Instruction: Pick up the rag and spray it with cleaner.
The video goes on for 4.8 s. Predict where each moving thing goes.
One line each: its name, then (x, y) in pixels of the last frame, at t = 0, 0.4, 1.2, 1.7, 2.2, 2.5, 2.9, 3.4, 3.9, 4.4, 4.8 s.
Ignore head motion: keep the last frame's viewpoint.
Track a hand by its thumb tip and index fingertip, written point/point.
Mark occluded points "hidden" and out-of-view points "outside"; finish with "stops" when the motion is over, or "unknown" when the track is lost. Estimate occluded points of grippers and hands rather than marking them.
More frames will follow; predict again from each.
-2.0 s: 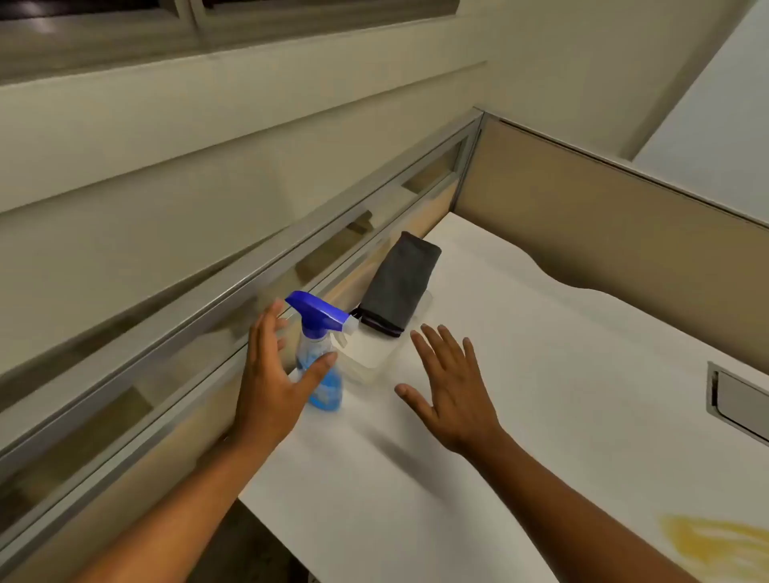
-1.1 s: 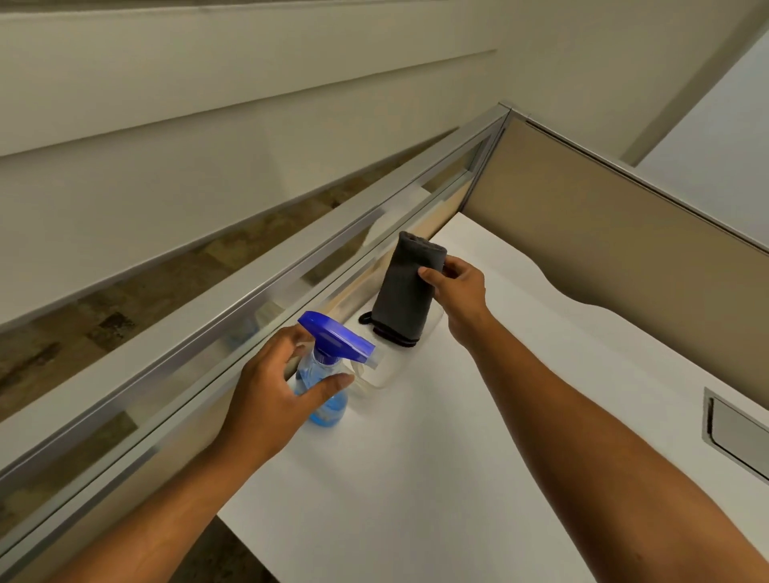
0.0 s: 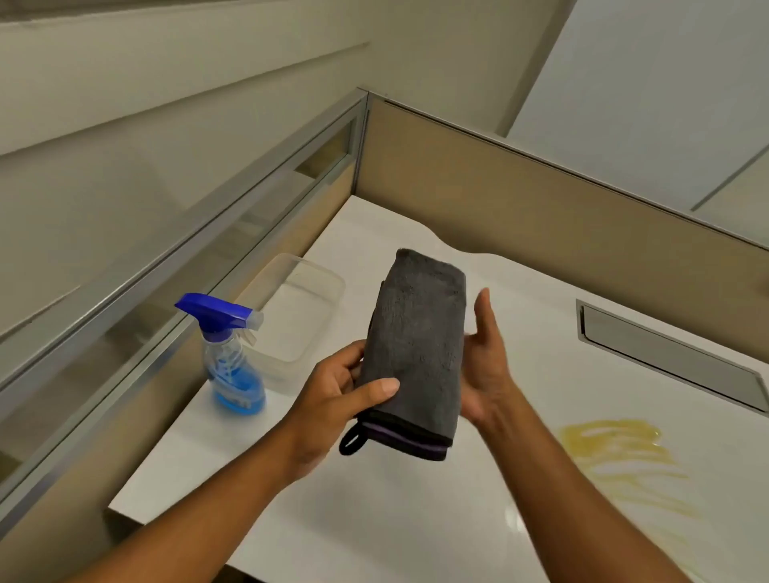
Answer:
dark gray folded rag: (415, 351) (395, 384) (383, 373) (368, 376) (363, 372) (366, 371) (372, 376) (388, 364) (386, 366) (419, 428) (502, 485)
blue spray cleaner bottle: (228, 358) (228, 358) (228, 358) (231, 359) (231, 369) (251, 396) (284, 420) (318, 416) (255, 399) (241, 374) (254, 405)
left hand: (395, 372)/(397, 340) (385, 406)/(390, 380) (305, 414)/(281, 401) (229, 345)/(213, 317) (266, 349)/(273, 315) (323, 370)/(307, 374) (351, 357)/(323, 377) (364, 385)/(332, 408) (292, 362)/(275, 351) (266, 321)/(246, 312) (294, 408)/(295, 412)
right hand: (459, 289)/(389, 300) (423, 308)/(348, 330) (416, 297)/(336, 319) (392, 294)/(313, 325) (391, 291)/(309, 321) (392, 293)/(318, 314) (392, 299)/(332, 309) (425, 293)/(343, 310) (430, 291)/(344, 308) (467, 356)/(388, 370) (531, 431)/(513, 448)

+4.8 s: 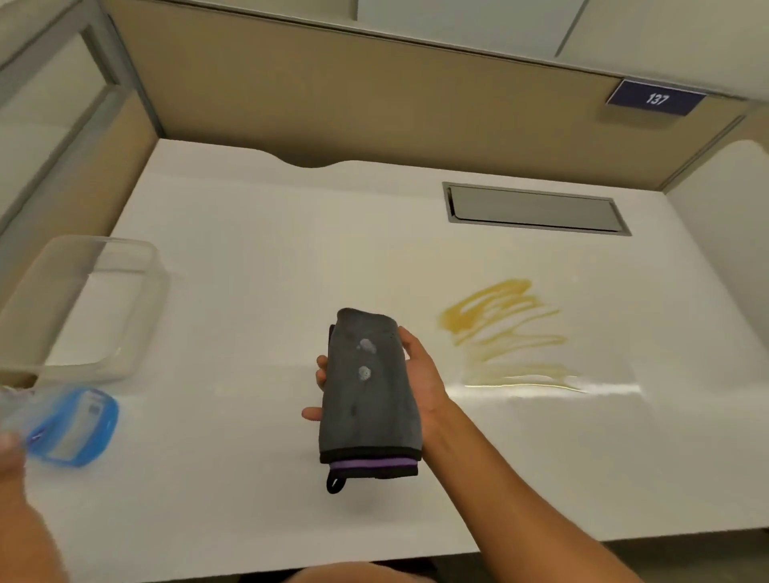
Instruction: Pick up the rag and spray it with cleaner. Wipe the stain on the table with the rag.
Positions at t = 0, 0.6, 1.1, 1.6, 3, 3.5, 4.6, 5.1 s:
dark gray folded rag: (368, 392) (588, 427) (617, 384) (546, 378) (469, 405) (499, 369) (589, 395) (530, 364)
left hand: (103, 410)/(97, 416) (407, 348)/(386, 312) (406, 354)/(381, 311) (408, 355)/(381, 311) (401, 355)/(379, 311) stops
right hand: (381, 331)/(359, 356) (581, 380)/(534, 384) (640, 327)/(594, 343) (525, 367)/(539, 344) (448, 397)/(458, 367) (475, 356)/(490, 332) (565, 387)/(574, 360) (509, 355)/(517, 328)

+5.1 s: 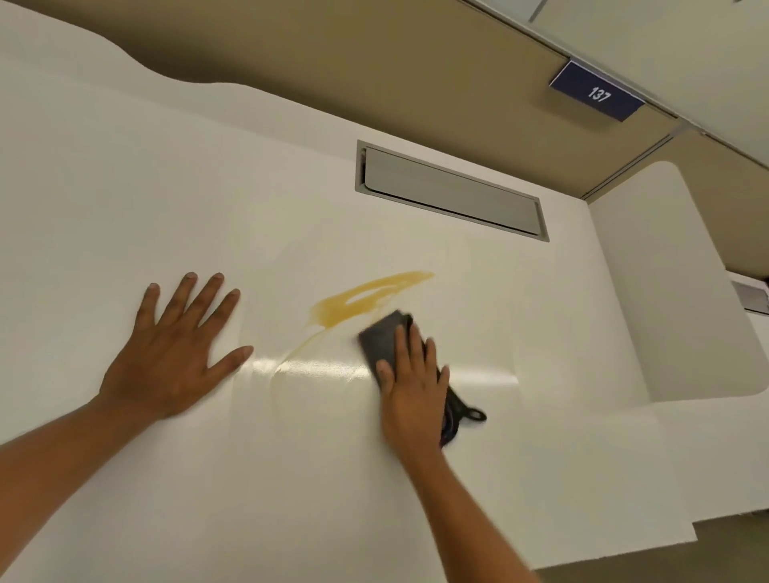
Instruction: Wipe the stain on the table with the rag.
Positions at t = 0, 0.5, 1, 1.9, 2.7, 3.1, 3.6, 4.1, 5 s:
dark gray folded rag: (410, 374) (465, 307) (383, 401) (390, 388) (378, 351) (329, 323) (347, 316) (320, 479) (394, 409)
left hand: (245, 347)/(228, 290) (245, 348)/(228, 290) (245, 348)/(228, 290) (245, 347)/(229, 288) (245, 344)/(229, 286) (230, 333)/(228, 284) (226, 333)/(227, 286) stops
right hand: (388, 361)/(405, 330) (450, 287)/(465, 268) (361, 404)/(362, 362) (366, 385)/(371, 345) (354, 346)/(362, 311) (304, 327)/(301, 290) (326, 311)/(331, 278) (291, 490)/(288, 439) (371, 408)/(373, 369)

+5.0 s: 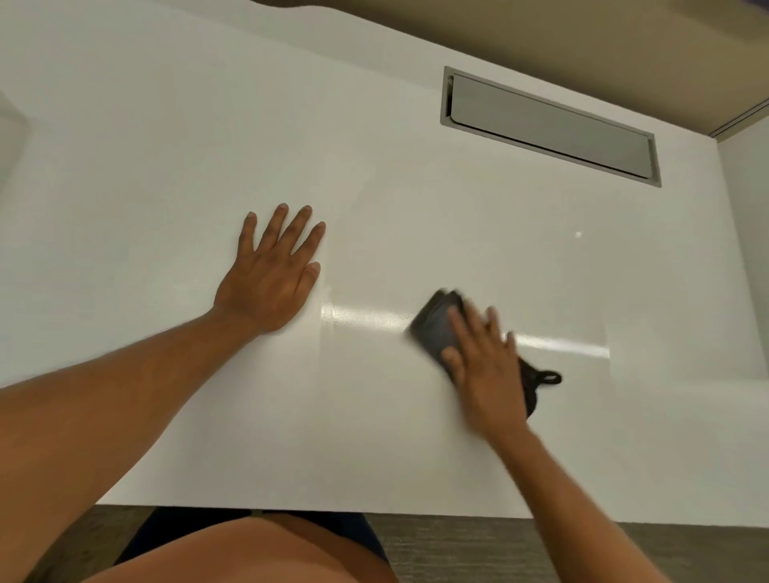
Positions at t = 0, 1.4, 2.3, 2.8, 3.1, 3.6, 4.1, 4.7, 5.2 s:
dark gray folded rag: (472, 351) (442, 397) (524, 280) (402, 240) (388, 390) (431, 241) (490, 415) (411, 408) (527, 223)
right hand: (449, 348)/(453, 310) (417, 396)/(429, 353) (504, 270)/(515, 243) (378, 243)/(376, 209) (362, 410)/(348, 366) (407, 238)/(411, 206) (465, 412)/(467, 371) (384, 405)/(395, 360) (510, 206)/(525, 184)

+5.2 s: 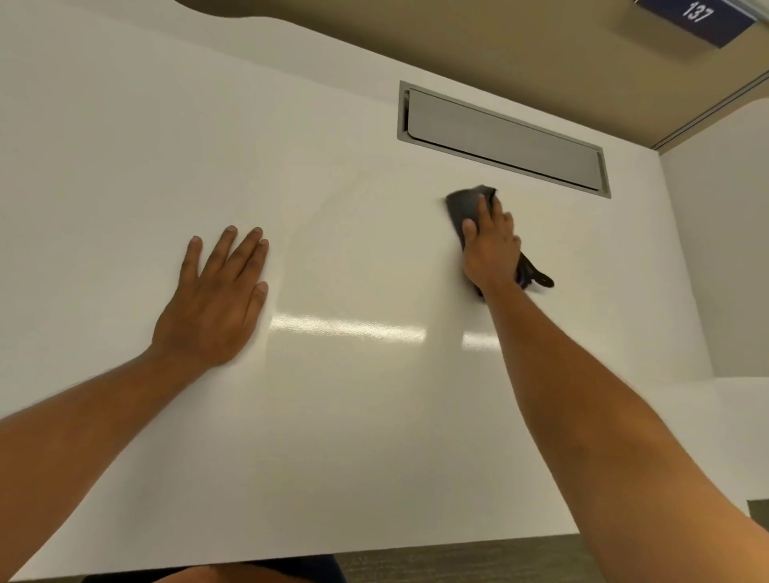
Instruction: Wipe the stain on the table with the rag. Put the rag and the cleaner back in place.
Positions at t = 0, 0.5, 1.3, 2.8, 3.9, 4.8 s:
dark gray folded rag: (487, 238) (352, 383) (349, 486) hidden outside hidden
left hand: (256, 282)/(255, 240) (257, 283)/(256, 241) (169, 385)/(207, 367) outside outside outside
right hand: (470, 221)/(483, 199) (334, 367)/(324, 325) (305, 395)/(298, 413) outside outside outside

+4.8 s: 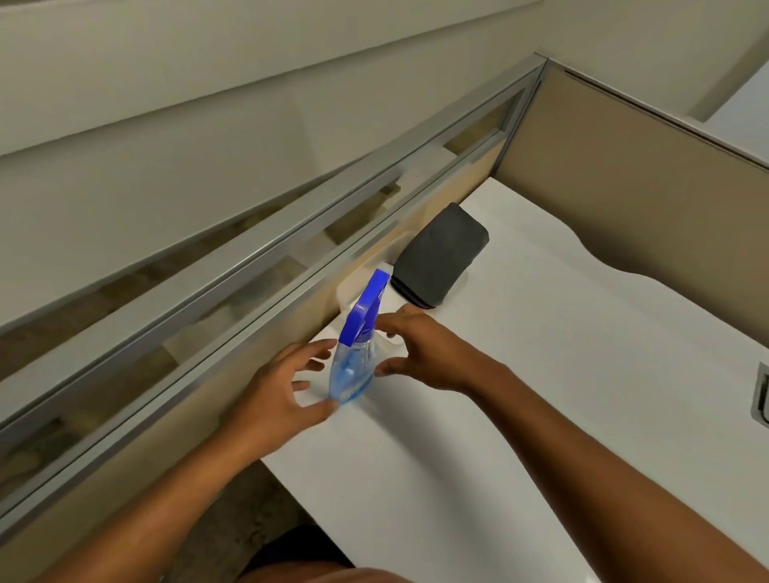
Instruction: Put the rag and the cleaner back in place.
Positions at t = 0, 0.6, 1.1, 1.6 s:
blue spray cleaner bottle: (358, 343) (393, 287) (405, 274) (398, 282)
left hand: (337, 402)/(336, 344) (356, 322)/(351, 272) (375, 282)/(390, 244) (372, 295)/(382, 259)
right hand: (374, 361)/(362, 322) (379, 322)/(395, 279) (388, 288)/(413, 267) (385, 299)/(406, 281)

